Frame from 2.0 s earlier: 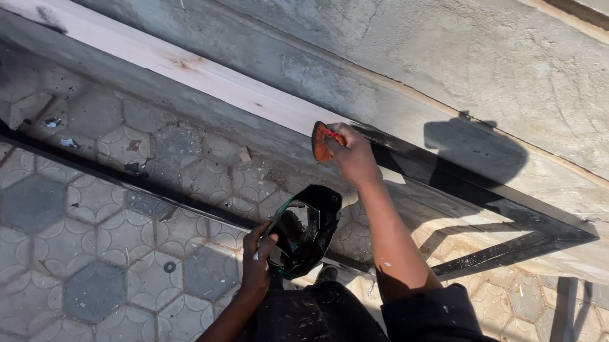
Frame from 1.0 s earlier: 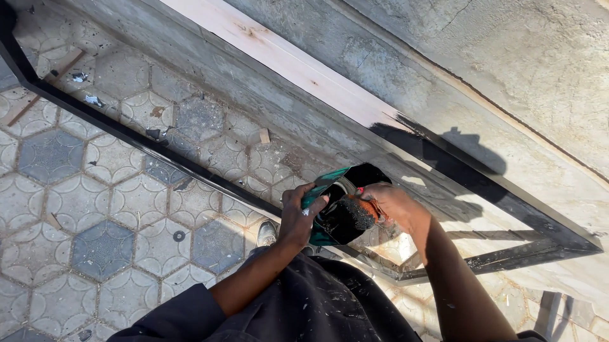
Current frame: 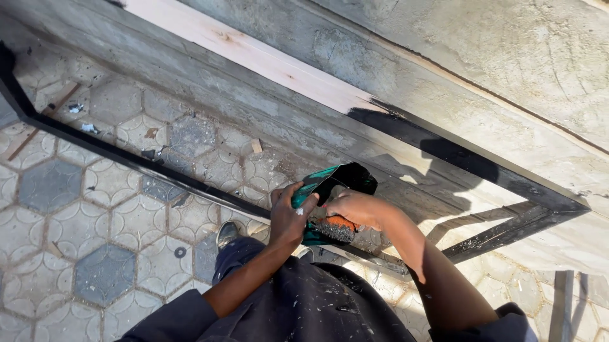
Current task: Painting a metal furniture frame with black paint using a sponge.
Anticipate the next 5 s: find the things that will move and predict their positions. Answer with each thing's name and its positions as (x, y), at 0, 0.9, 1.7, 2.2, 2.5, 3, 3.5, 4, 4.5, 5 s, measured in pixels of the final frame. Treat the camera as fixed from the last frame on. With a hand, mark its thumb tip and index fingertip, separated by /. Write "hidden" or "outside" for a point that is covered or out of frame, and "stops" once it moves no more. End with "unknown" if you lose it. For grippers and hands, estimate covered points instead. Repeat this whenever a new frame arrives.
orange sponge with black paint: (337, 227) (334, 118) (359, 80) (431, 112) (302, 62) (444, 121) (350, 105) (330, 96) (374, 80) (375, 88)
green cut plastic paint container: (333, 199) (259, 145) (280, 135) (296, 136) (288, 146) (292, 145) (283, 150) (269, 145) (279, 140) (267, 149)
left hand: (315, 193)/(303, 185) (235, 133)/(238, 124) (257, 128)/(256, 125) (272, 127)/(273, 123) (270, 134)/(267, 131) (268, 136)/(268, 131) (257, 142)/(257, 139) (243, 136)/(245, 134) (254, 136)/(256, 132) (242, 148)/(244, 142)
right hand: (326, 211)/(332, 210) (343, 116)/(341, 115) (354, 79)/(358, 85) (433, 108)/(429, 119) (298, 60)/(303, 64) (444, 120)/(441, 129) (359, 104)/(359, 102) (336, 97)/(336, 99) (382, 90)/(372, 75) (375, 86)/(374, 94)

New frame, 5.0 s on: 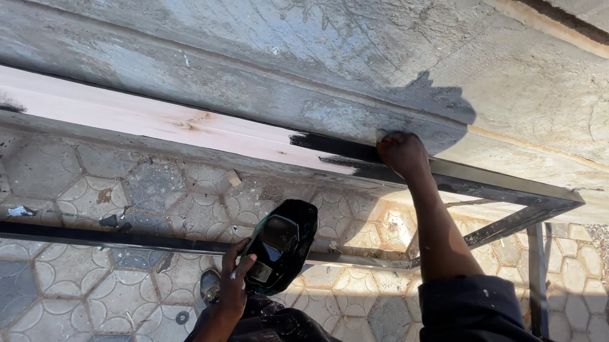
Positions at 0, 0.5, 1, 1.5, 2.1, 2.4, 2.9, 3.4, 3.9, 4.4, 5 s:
orange sponge with black paint: (386, 147) (404, 178) (286, 236) (250, 259) (226, 326) outside (210, 335) (198, 294) (308, 176) (320, 168) (305, 163)
green cut plastic paint container: (280, 246) (259, 246) (253, 252) (247, 277) (232, 297) (241, 303) (202, 290) (120, 271) (164, 231) (183, 230) (211, 231)
left hand: (252, 257)/(248, 241) (229, 260)/(224, 243) (220, 259)/(217, 243) (218, 278)/(213, 258) (205, 293)/(202, 272) (212, 298)/(211, 276) (169, 286)/(173, 262) (69, 262)/(91, 236) (115, 227)/(134, 205) (140, 226)/(157, 198) (175, 222)/(187, 199)
right hand: (386, 146)/(386, 154) (417, 177)/(415, 182) (292, 224)/(290, 230) (250, 267)/(250, 249) (231, 323)/(227, 325) (244, 329)/(247, 341) (191, 307)/(186, 321) (205, 290)/(192, 287) (311, 179)/(316, 179) (324, 168)/(326, 169) (295, 173)/(304, 164)

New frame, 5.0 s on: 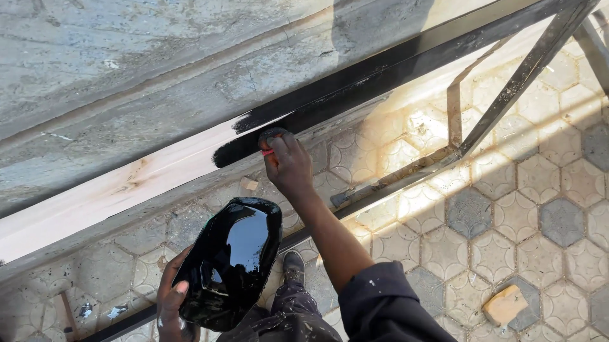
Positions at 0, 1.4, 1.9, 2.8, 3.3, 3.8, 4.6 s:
orange sponge with black paint: (272, 141) (277, 139) (194, 174) (154, 160) (236, 119) (279, 103) (23, 243)
green cut plastic paint container: (229, 263) (166, 302) (158, 321) (173, 312) (180, 323) (188, 318) outside
left hand: (186, 282)/(190, 249) (114, 324)/(136, 286) (108, 339)/(123, 309) (127, 332)/(140, 302) outside/(148, 311) (144, 338)/(154, 305) outside/(105, 332)
right hand: (270, 157)/(271, 143) (283, 137)/(287, 139) (200, 188)/(189, 178) (146, 161)/(161, 161) (232, 115)/(246, 112) (269, 115)/(279, 102) (41, 261)/(17, 254)

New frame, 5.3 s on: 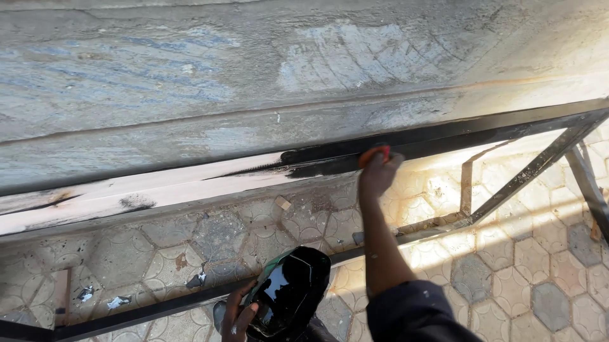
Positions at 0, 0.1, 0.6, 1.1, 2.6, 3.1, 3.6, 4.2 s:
orange sponge with black paint: (374, 156) (326, 164) (337, 168) (294, 156) outside outside outside (244, 192)
green cut plastic paint container: (288, 292) (283, 292) (269, 273) (240, 305) outside outside outside (113, 322)
left hand: (255, 301)/(253, 282) (248, 302)/(247, 284) (238, 291)/(235, 271) (206, 326)/(206, 303) outside outside outside (51, 339)/(76, 301)
right hand: (383, 157)/(384, 158) (334, 161)/(337, 162) (341, 161)/(343, 164) (296, 145)/(307, 149) outside outside outside (247, 193)/(250, 196)

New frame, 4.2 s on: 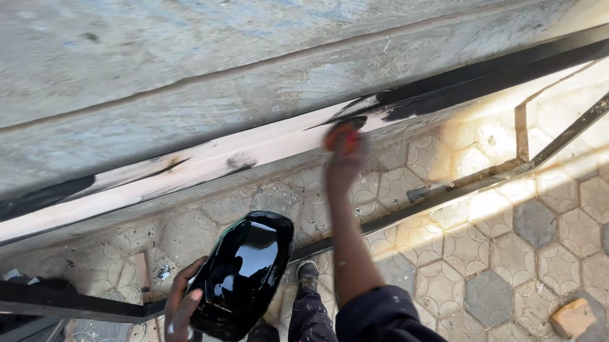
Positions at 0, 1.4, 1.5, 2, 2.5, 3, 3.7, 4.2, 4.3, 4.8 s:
orange sponge with black paint: (342, 136) (457, 88) (441, 96) (376, 127) (265, 155) (307, 151) (181, 316) outside outside outside
green cut plastic paint container: (243, 274) (245, 271) (241, 272) (234, 283) (204, 304) (183, 328) outside outside outside outside
left hand: (201, 289)/(200, 258) (200, 294)/(206, 265) (196, 297)/(204, 269) (191, 300)/(203, 271) (153, 324)/(167, 293) outside/(144, 323) outside/(126, 338) outside outside outside
right hand: (346, 135)/(347, 140) (461, 91)/(463, 86) (455, 86)/(453, 100) (377, 128)/(377, 127) (266, 159)/(266, 158) (307, 162)/(299, 161) (183, 332)/(182, 305) outside outside outside

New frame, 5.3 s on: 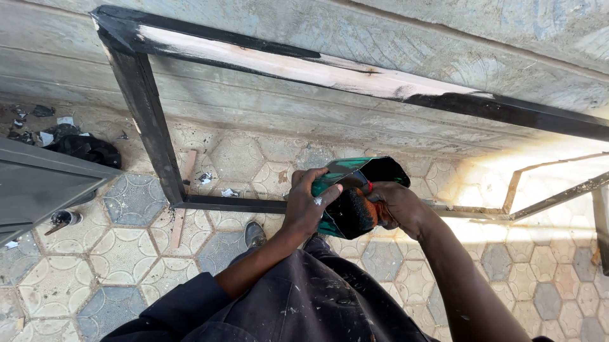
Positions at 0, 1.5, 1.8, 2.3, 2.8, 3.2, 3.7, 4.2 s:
orange sponge with black paint: (360, 208) (442, 153) (410, 115) (418, 94) (471, 93) (407, 95) (500, 89) (514, 92)
green cut plastic paint container: (358, 194) (384, 165) (359, 154) (299, 131) (314, 145) (351, 153) (373, 158) (377, 173)
left hand: (337, 181)/(327, 170) (366, 156)/(351, 148) (337, 146)/(332, 138) (280, 116)/(274, 113) (294, 128)/(292, 127) (332, 133)/(329, 134) (355, 140)/(349, 139) (354, 161)/(350, 154)
right hand: (370, 196)/(362, 200) (450, 149)/(440, 147) (419, 120)/(415, 116) (418, 100)/(415, 93) (473, 99)/(470, 99) (405, 105)/(404, 94) (497, 95)/(498, 83) (516, 100)/(506, 92)

